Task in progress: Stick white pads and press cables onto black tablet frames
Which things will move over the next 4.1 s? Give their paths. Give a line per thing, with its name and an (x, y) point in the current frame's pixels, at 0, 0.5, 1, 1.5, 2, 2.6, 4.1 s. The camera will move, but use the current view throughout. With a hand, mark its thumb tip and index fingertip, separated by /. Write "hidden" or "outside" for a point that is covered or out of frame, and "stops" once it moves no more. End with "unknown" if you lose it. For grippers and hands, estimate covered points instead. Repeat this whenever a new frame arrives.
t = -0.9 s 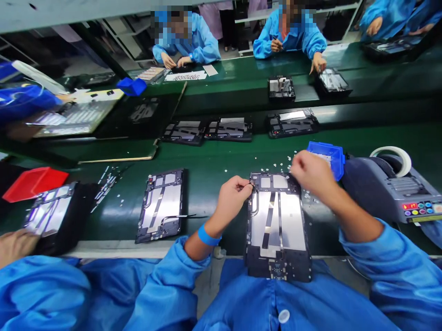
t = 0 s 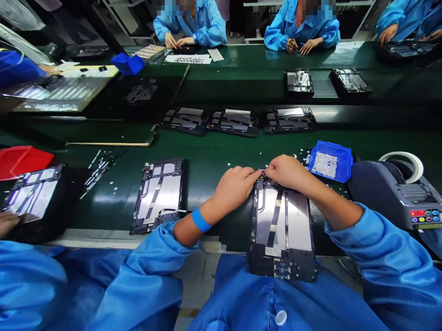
left hand: (253, 181)/(260, 173) (253, 180)/(261, 175) (253, 176)/(260, 163) (252, 187)/(259, 173) (247, 194)/(270, 182) (271, 196)/(271, 188) (262, 184)/(262, 187)
right hand: (268, 170)/(270, 178) (272, 178)/(262, 176) (290, 175)/(281, 165) (335, 198)/(325, 189) (414, 219)/(409, 224) (280, 194)/(275, 198) (277, 188)/(268, 184)

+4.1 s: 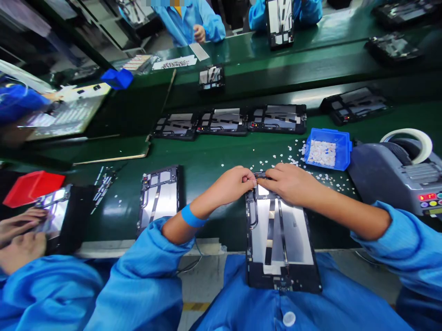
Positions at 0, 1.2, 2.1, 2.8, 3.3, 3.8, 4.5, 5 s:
black tablet frame with silver panels: (280, 232) (280, 232) (280, 232) (133, 209) (138, 212) stops
black tablet frame with silver panels: (278, 118) (278, 118) (278, 118) (280, 108) (281, 101) (261, 107) (228, 117) (274, 215)
black tablet frame with silver panels: (223, 121) (223, 121) (223, 121) (223, 121) (223, 121) (210, 125) (233, 141) (276, 237)
left hand: (253, 183)/(254, 187) (254, 183)/(251, 178) (240, 203)/(238, 186) (126, 196)/(124, 192) (130, 189)/(125, 180) (219, 126)/(219, 132) (219, 123)/(217, 126) (254, 230)/(253, 203)
right hand: (269, 186)/(260, 183) (269, 186)/(261, 184) (306, 191)/(298, 183) unknown

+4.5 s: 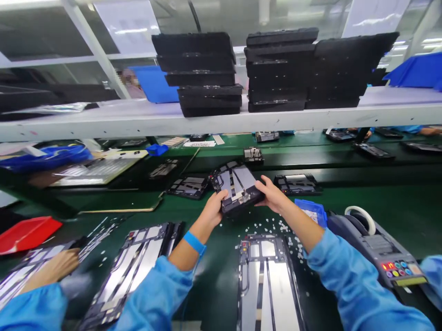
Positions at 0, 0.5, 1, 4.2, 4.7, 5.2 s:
black tablet frame with silver panels: (236, 186) (271, 288) (274, 312) (279, 282) stops
black tablet frame with silver panels: (238, 204) (271, 310) outside hidden hidden hidden
black tablet frame with silver panels: (297, 184) (297, 184) (297, 184) (243, 185) (251, 188) (261, 193)
left hand: (230, 191)/(228, 192) (249, 299)/(250, 267) (246, 297)/(241, 260) unknown
right hand: (251, 183)/(255, 178) outside/(295, 279) (301, 316)/(299, 267) (262, 170)/(264, 172) unknown

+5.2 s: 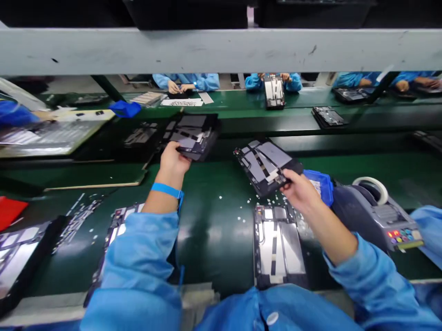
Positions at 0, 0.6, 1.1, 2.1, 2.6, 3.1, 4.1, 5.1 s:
black tablet frame with silver panels: hidden (283, 254) (294, 276) stops
right hand: (280, 170)/(285, 172) (322, 308)/(311, 294) (326, 286)/(315, 247) (267, 226)/(265, 229) (268, 233)/(265, 232) (279, 228)/(278, 233) (282, 224)/(280, 230) (269, 231)/(269, 235)

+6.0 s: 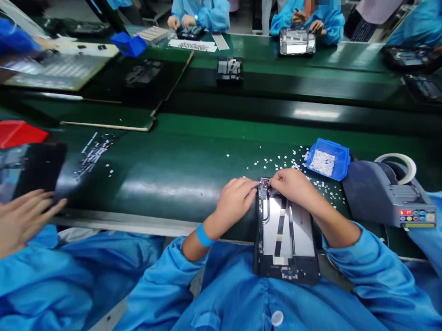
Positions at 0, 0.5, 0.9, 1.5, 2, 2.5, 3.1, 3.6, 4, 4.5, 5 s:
left hand: (253, 189)/(260, 184) (254, 191)/(263, 184) (252, 189)/(262, 185) (249, 194)/(261, 186) (256, 190)/(266, 180) (274, 201)/(281, 187) (254, 189)/(253, 192) (261, 194)/(264, 193) (263, 185)/(264, 188) (266, 179)/(266, 184) (265, 179)/(266, 184)
right hand: (273, 181)/(274, 189) (271, 180)/(273, 189) (275, 192)/(264, 189) (285, 197)/(272, 191) (410, 218)/(403, 225) (326, 212)/(323, 213) (285, 186)/(277, 184) (280, 186)/(270, 182) stops

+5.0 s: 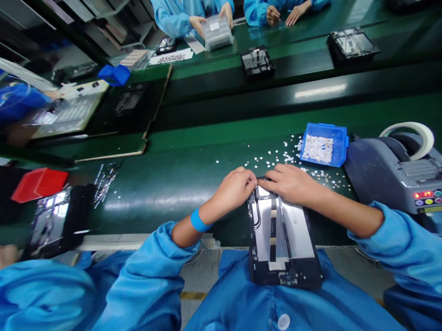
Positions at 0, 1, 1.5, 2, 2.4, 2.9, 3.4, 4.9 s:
black tablet frame with silver panels: (283, 233) (283, 233) (283, 233) (283, 233) (212, 210) (155, 200) stops
left hand: (253, 181)/(254, 187) (255, 185)/(254, 180) (255, 187)/(253, 179) (245, 215)/(245, 194) (191, 203)/(190, 186) (215, 191)/(222, 185) (253, 197)/(256, 201) (252, 193)/(253, 195)
right hand: (270, 184)/(260, 183) (270, 185)/(260, 183) (270, 185)/(262, 183) (312, 203)/(303, 194) (275, 223)/(264, 201) (277, 187)/(270, 182) (267, 187)/(259, 184) (288, 169)/(288, 176)

